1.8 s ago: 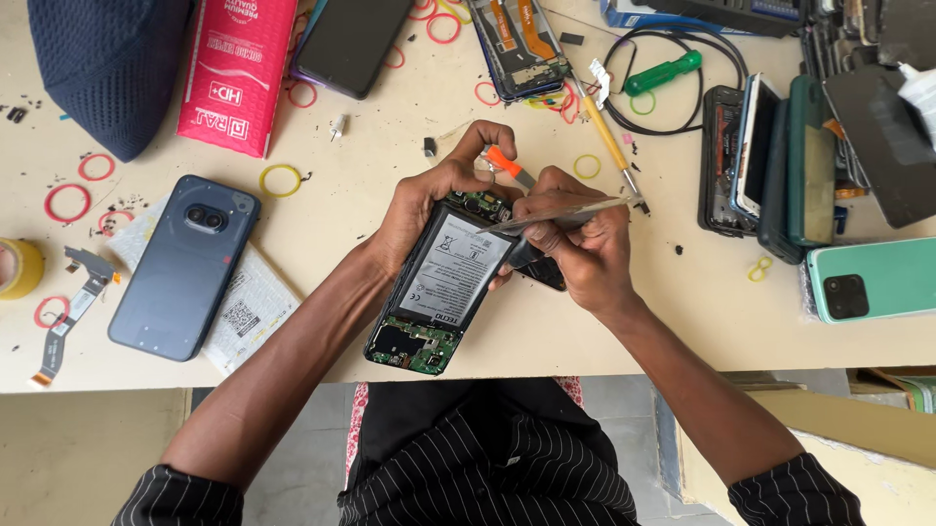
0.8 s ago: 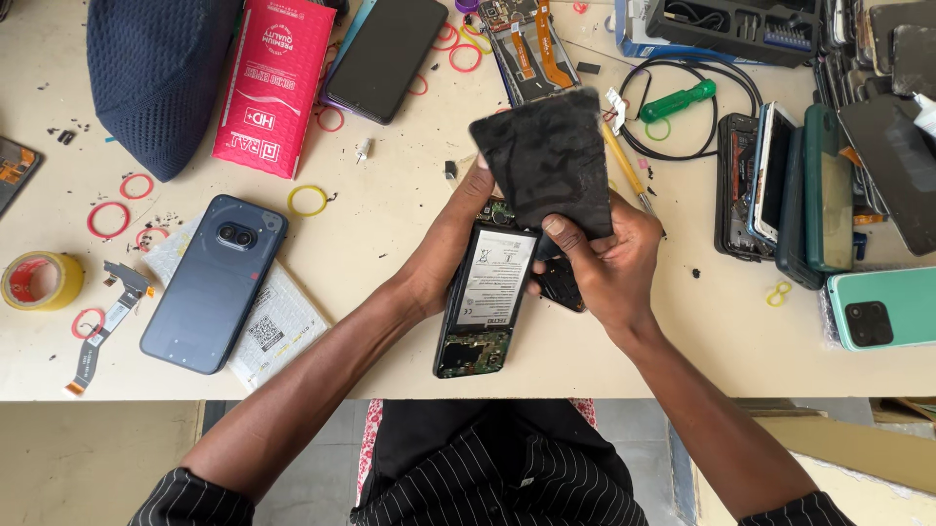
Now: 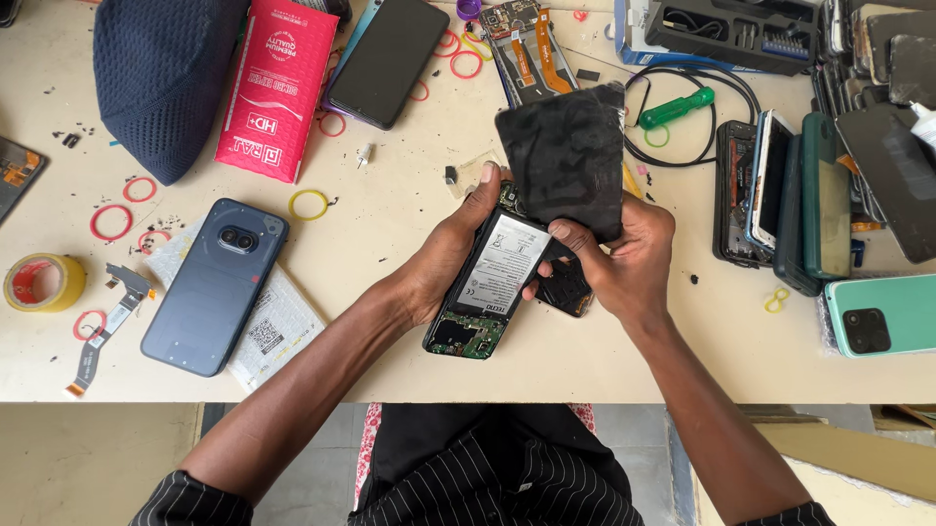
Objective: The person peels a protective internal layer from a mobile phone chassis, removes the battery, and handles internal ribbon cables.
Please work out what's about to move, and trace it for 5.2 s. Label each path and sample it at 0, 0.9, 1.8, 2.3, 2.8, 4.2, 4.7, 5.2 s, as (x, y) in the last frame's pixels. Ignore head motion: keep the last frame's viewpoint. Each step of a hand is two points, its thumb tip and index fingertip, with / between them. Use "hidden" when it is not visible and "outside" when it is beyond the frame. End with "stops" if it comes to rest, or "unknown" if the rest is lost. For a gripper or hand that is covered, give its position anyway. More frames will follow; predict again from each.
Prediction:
opened phone chassis with green circuit board: (493, 273) (486, 283) (509, 262) (498, 253) (493, 244) (501, 237) (506, 171) (471, 211)
silver phone battery: (502, 264) (498, 268) (522, 248) (508, 234) (503, 227) (516, 228) (509, 187) (474, 227)
thin black flexible sheet: (566, 161) (520, 185) (529, 146) (517, 159) (512, 151) (549, 169) (527, 252) (503, 286)
left hand: (482, 170)/(539, 198) (482, 177)/(548, 233) (512, 176)/(549, 218) (484, 146)/(548, 218) (483, 147)/(534, 191) (490, 188)/(530, 182) (456, 145)/(496, 112) (394, 135)/(468, 123)
right hand: (553, 223)/(561, 214) (543, 220)/(565, 217) (575, 190)/(591, 142) (555, 210)/(560, 166) (559, 190)/(571, 134) (567, 222)/(599, 128) (562, 235)/(558, 210) (522, 252)/(527, 240)

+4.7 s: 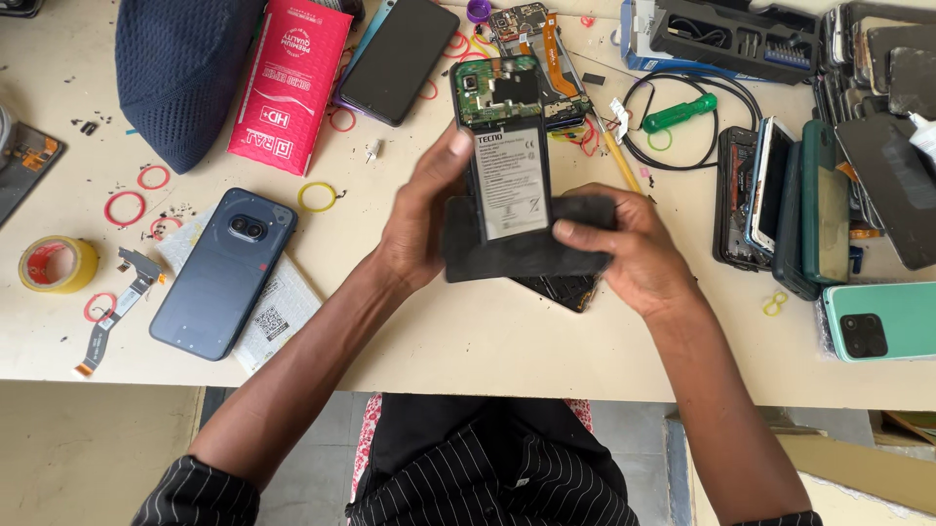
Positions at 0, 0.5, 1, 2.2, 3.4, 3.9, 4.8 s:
opened phone chassis with green circuit board: (507, 167) (472, 206) (477, 217) (519, 234) (506, 231) (511, 229) (510, 237)
silver phone battery: (510, 183) (475, 222) (480, 234) (528, 216) (512, 212) (521, 212) (519, 223)
thin black flexible sheet: (526, 248) (502, 282) (512, 279) (534, 155) (519, 146) (536, 146) (527, 153)
left hand: (459, 140)/(498, 110) (398, 130)/(470, 120) (411, 134)/(488, 127) (495, 166)/(543, 202) (485, 152)/(533, 195) (513, 151)/(542, 190) (500, 156)/(547, 212)
right hand: (561, 232)/(557, 207) (522, 248)/(527, 237) (523, 236)/(525, 229) (570, 185)/(576, 196) (547, 215)/(547, 228) (554, 213)/(558, 226) (575, 193)/(572, 173)

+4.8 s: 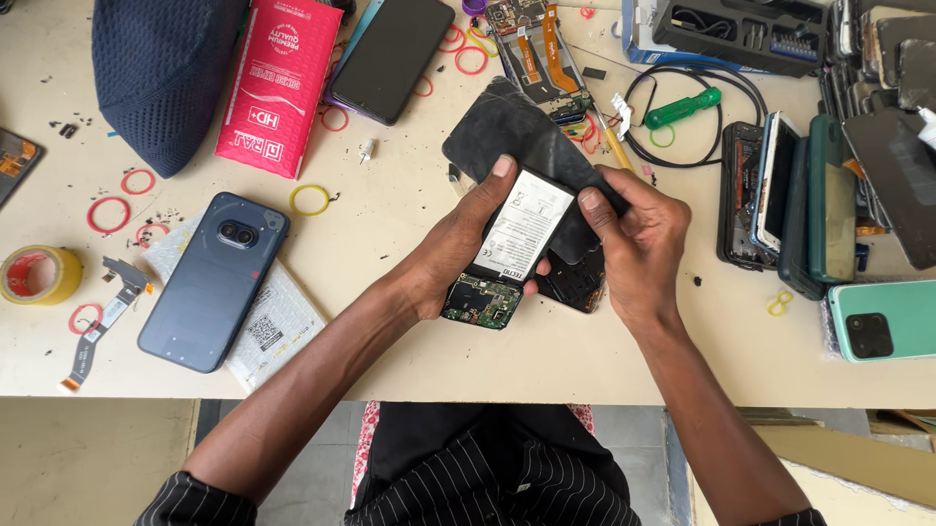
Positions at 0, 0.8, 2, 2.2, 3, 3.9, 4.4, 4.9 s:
opened phone chassis with green circuit board: (515, 240) (512, 247) (512, 252) (512, 252) (511, 253) (498, 239) (494, 268) (504, 249)
silver phone battery: (524, 225) (521, 232) (522, 236) (522, 236) (522, 238) (508, 234) (509, 257) (526, 236)
thin black flexible sheet: (532, 152) (532, 157) (541, 163) (540, 162) (537, 157) (599, 156) (564, 169) (564, 169)
left hand: (505, 157)/(552, 213) (501, 155)/(561, 228) (504, 155)/(567, 226) (505, 155)/(569, 228) (505, 154)/(565, 220) (492, 160)/(554, 184) (506, 180)/(547, 236) (490, 170)/(540, 224)
right hand: (582, 194)/(579, 173) (583, 200)/(579, 180) (585, 203)/(583, 183) (586, 203)/(583, 184) (588, 202)/(581, 189) (639, 160)/(642, 142) (534, 310)/(518, 209) (546, 265)/(542, 181)

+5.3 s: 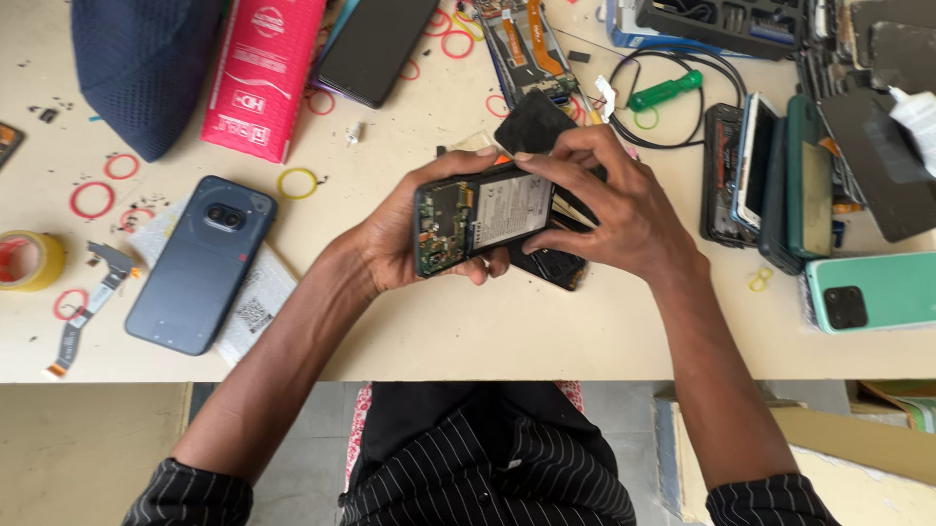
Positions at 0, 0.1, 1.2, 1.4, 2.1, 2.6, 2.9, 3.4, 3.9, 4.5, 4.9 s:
opened phone chassis with green circuit board: (490, 216) (490, 216) (492, 168) (492, 163) (483, 167) (456, 171) (447, 160) (458, 196) (431, 209) (437, 265) (437, 265)
silver phone battery: (512, 209) (512, 207) (514, 186) (516, 184) (513, 188) (521, 186) (535, 173) (549, 154) (523, 180) (523, 171) (523, 179)
left hand: (484, 143)/(528, 204) (480, 143)/(526, 205) (532, 245)/(521, 128) (531, 245)/(520, 133) (515, 250)/(517, 134) (471, 228)/(491, 120) (456, 214)/(478, 104) (495, 169)/(505, 184) (462, 171)/(427, 126) (511, 159)/(505, 169) (512, 165)/(509, 171)
right hand: (529, 252)/(522, 164) (528, 245)/(525, 161) (527, 247)/(541, 170) (536, 248)/(546, 165) (533, 248)/(554, 174) (542, 241)/(559, 170) (558, 230)/(553, 162) (607, 154)/(559, 174) (568, 186)/(534, 175) (554, 182)/(537, 177) (545, 189)/(539, 196)

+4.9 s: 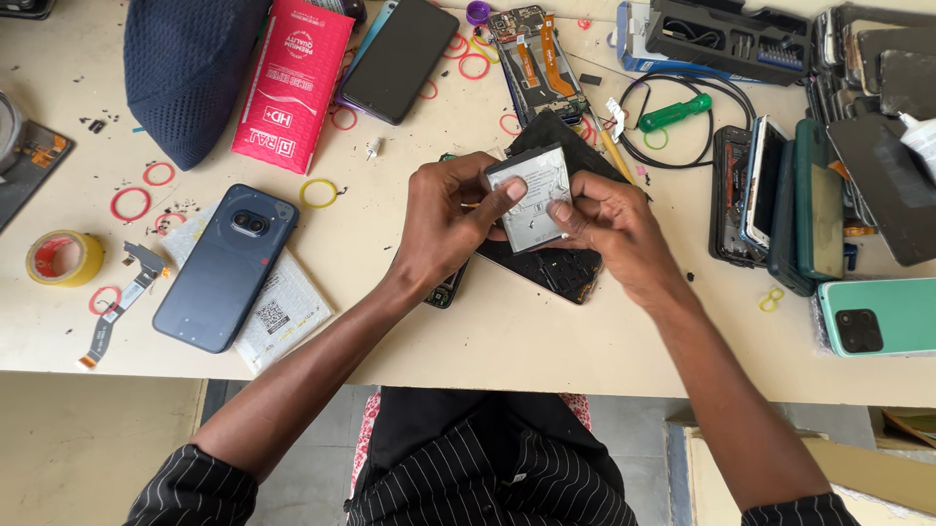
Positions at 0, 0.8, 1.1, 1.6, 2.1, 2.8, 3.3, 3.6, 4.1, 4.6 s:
silver phone battery: (531, 197) (533, 207) (547, 200) (533, 189) (516, 175) (520, 179) (511, 175) (505, 170) (495, 169) (515, 209)
left hand: (521, 183)/(518, 189) (528, 192)/(525, 186) (537, 225)/(533, 198) (526, 211)/(512, 203) (518, 198)/(506, 192) (526, 207)/(510, 168) (523, 196)/(510, 169) (512, 186)/(499, 158) (504, 184)/(492, 154) (516, 223)/(520, 193)
right hand: (552, 207)/(546, 214) (550, 213)/(552, 192) (553, 197)/(568, 189) (536, 221)/(550, 211) (542, 219)/(543, 215) (556, 205)/(559, 213) (555, 207)/(560, 216) (554, 214)/(554, 214) (577, 211)/(574, 212) (610, 166)/(616, 166)

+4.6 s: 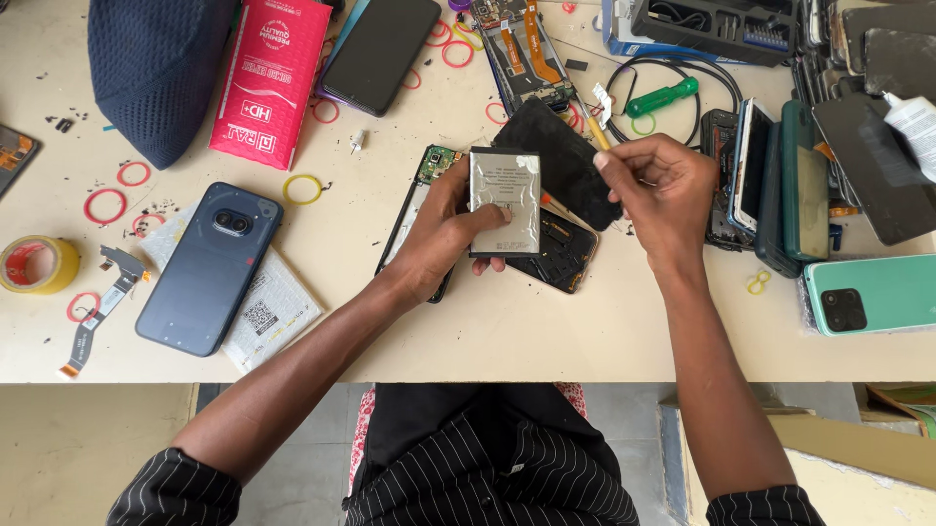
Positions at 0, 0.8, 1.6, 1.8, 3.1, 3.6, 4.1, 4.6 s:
silver phone battery: (505, 202) (515, 223) (524, 225) (521, 221) (523, 232) (539, 242) (524, 238) (525, 237)
left hand: (505, 216)/(509, 184) (518, 197)/(522, 188) (532, 207)/(520, 169) (525, 206)/(514, 172) (527, 212)/(526, 190) (544, 221)/(543, 206) (531, 220)/(531, 205) (539, 220)/(538, 211)
right hand: (600, 155)/(606, 155) (542, 190)/(532, 187) (556, 170)/(541, 199) (552, 190)/(531, 188) (549, 183)/(530, 180) (572, 160)/(566, 201) (559, 190)/(556, 193) (547, 182)/(555, 201)

